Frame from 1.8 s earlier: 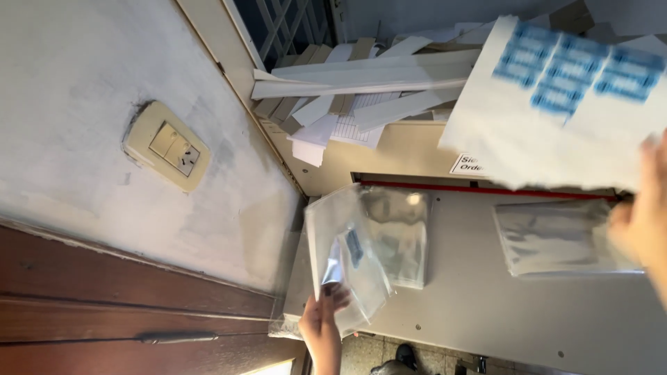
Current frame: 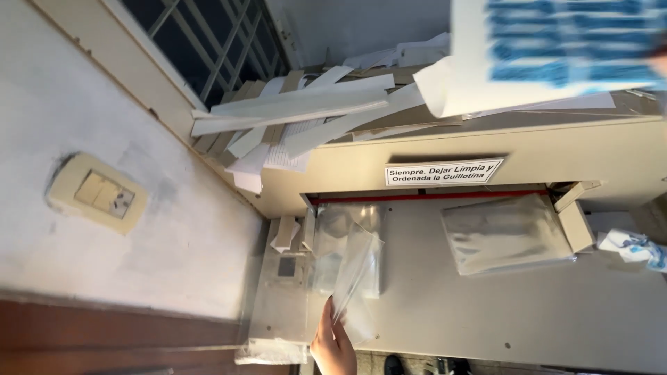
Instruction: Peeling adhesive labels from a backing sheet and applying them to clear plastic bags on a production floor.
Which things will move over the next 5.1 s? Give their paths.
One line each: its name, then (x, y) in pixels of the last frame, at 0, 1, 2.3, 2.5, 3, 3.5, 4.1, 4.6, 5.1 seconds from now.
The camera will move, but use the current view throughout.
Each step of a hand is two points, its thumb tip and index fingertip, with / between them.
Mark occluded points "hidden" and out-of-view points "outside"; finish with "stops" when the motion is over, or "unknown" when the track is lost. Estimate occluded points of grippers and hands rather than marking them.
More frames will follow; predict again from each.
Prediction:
white backing sheet with blue labels: (552, 52) (530, 93) stops
clear plastic bags with a blue label: (352, 279) (500, 280) (519, 312) (525, 307) (504, 289) (501, 303) (509, 314) (504, 318) (483, 305)
left hand: (333, 321)/(327, 302) (566, 358)/(539, 323) (576, 345)/(555, 357) (555, 330)/(559, 353) (449, 312)/(452, 320) (565, 343)/(564, 340) (477, 307)/(451, 298) (456, 305)/(445, 318) (479, 293)/(485, 299)
right hand: (629, 50)/(598, 50) (509, 301)/(494, 305) (541, 290)/(499, 280) (536, 286)/(496, 284) (513, 279)/(504, 268) (498, 272)/(475, 278) (515, 284)/(501, 268) (546, 276)/(508, 278) (512, 311)/(506, 292)

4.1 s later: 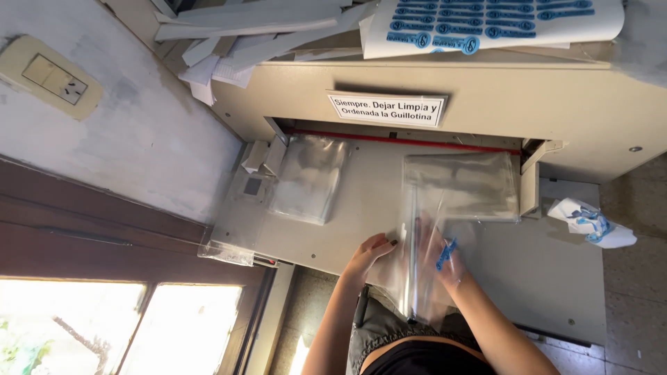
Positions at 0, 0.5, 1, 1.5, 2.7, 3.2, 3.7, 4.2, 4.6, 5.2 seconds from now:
clear plastic bags with a blue label: (422, 255) (417, 258) (410, 247) (403, 239) (401, 238) (391, 244) (397, 257) (416, 235) (414, 230) (414, 236)
stack of clear plastic bags: (308, 179) (308, 179) (308, 179) (308, 179) (308, 179) (308, 179) (308, 179) (308, 179) (306, 175) (306, 164)
left hand: (393, 243)/(381, 235) (374, 238)/(362, 247) (406, 234)/(410, 240) (421, 287)/(406, 250) (419, 268)/(418, 268) (332, 287)/(319, 287) (366, 281)/(372, 278) (320, 241)/(319, 261) (314, 206)/(315, 200) (279, 184)/(280, 186)
right hand: (435, 230)/(427, 213) (469, 229)/(437, 226) (438, 257)/(440, 240) (436, 253)/(432, 240) (444, 256)/(444, 251) (453, 258)/(453, 254) (451, 260)/(446, 245) (451, 256)/(455, 241) (448, 256)/(446, 246) (439, 265)/(438, 254)

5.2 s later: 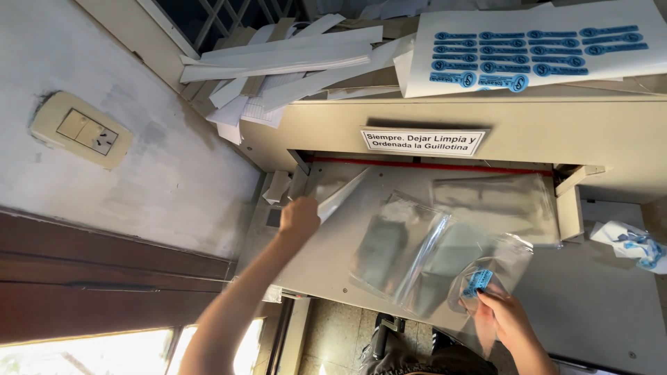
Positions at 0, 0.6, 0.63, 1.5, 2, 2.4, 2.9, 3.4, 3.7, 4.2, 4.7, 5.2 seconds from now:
clear plastic bags with a blue label: (448, 262) (438, 259) (438, 259) (424, 254) (414, 250) (477, 281) (487, 280) (539, 288) (443, 280) (423, 266) stops
stack of clear plastic bags: (336, 196) (467, 252) (464, 261) (498, 295) (481, 286) (413, 205) (417, 236) (389, 219) (381, 214) (381, 240) (365, 238) (359, 272)
left hand: (308, 216)/(308, 218) (397, 270)/(400, 269) (400, 275)/(402, 271) (453, 309)/(451, 305) (440, 293)/(443, 291) (389, 273)/(402, 266) (388, 278)/(397, 277) (355, 258)/(361, 257) (355, 238)/(358, 237) (379, 268)/(386, 272) (367, 290)/(356, 274) (320, 291)/(353, 301)
right hand: (479, 293)/(475, 281) (478, 300)/(476, 294) (477, 299)/(475, 293) (490, 294)/(476, 283) (495, 277)/(466, 290) (482, 299)/(479, 288) (503, 300)/(507, 286) (546, 309)/(546, 306) (403, 298)/(406, 287) (363, 306)/(357, 311) (391, 244)/(397, 230) (377, 256)/(384, 233)

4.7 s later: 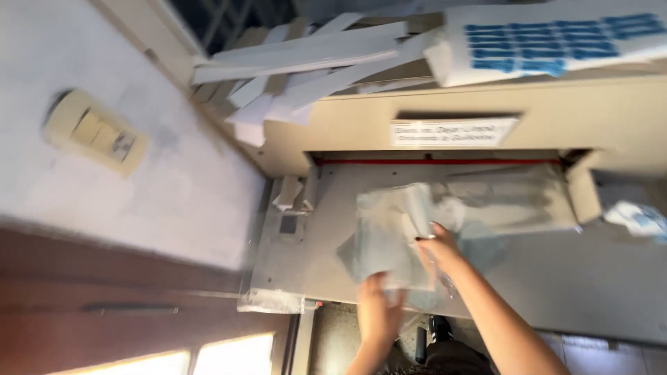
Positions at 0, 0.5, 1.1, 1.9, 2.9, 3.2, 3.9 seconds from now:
clear plastic bags with a blue label: (464, 250) (464, 250) (453, 226) hidden hidden hidden hidden
stack of clear plastic bags: (394, 234) (392, 270) (400, 246) (389, 246) (403, 235) (401, 238) (390, 238)
left hand: (403, 288)/(388, 273) (352, 294)/(386, 302) (388, 266)/(380, 272) (367, 266)/(374, 257) (389, 237)/(382, 232) (388, 241)/(379, 224) (371, 222)/(365, 231)
right hand: (416, 240)/(419, 225) (405, 253)/(406, 230) (472, 232)/(486, 231) (409, 270)/(398, 265) (411, 229)/(419, 222) (407, 244)/(413, 231) (397, 230)/(409, 225)

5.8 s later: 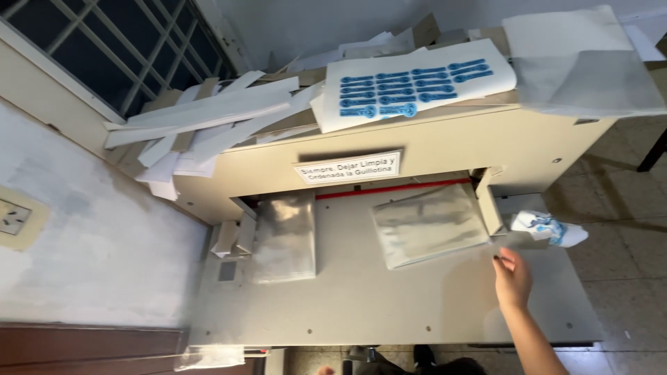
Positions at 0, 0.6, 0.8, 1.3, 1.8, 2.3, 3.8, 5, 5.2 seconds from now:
single clear plastic bag: hidden (424, 221) (420, 223) (417, 221) (416, 220) (416, 222) (434, 275) (440, 286) (440, 285)
right hand: (493, 260)/(499, 252) (470, 244)/(493, 228) (464, 245)/(492, 229) (458, 240)/(468, 239) (466, 240)/(477, 236) (458, 241)/(476, 228) (460, 315)/(462, 284) (477, 314)/(475, 283) (479, 313)/(476, 282)

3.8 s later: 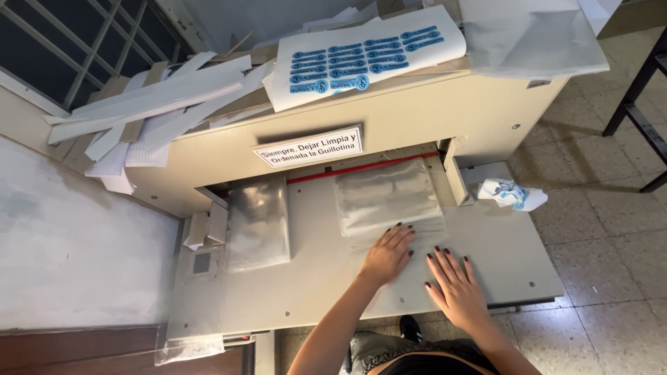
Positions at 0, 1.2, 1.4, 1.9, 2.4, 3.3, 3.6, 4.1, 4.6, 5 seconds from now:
single clear plastic bag: (401, 250) (407, 261) (407, 259) (405, 257) (401, 259) (401, 262) (409, 271) stops
blue adhesive label: (349, 83) (349, 83) (349, 83) (349, 83) (349, 83) (349, 83) (349, 83) (349, 83) (403, 234) (417, 267)
left hand: (410, 253)/(413, 235) (407, 296)/(396, 268) (409, 298)/(397, 269) (414, 304)/(406, 272) (402, 282)/(385, 253) (368, 247)/(342, 233) (344, 145)/(342, 133) (320, 77)/(325, 77) (400, 252)/(378, 212) (407, 273)/(405, 275)
right hand: (426, 287)/(428, 257) (444, 286)/(441, 256) (445, 284)/(443, 255) (419, 283)/(413, 255) (392, 256)/(383, 233) (432, 229)/(434, 211) (416, 156)/(412, 142) (391, 95)/(383, 76) (409, 235)/(405, 238) (429, 274)/(428, 271)

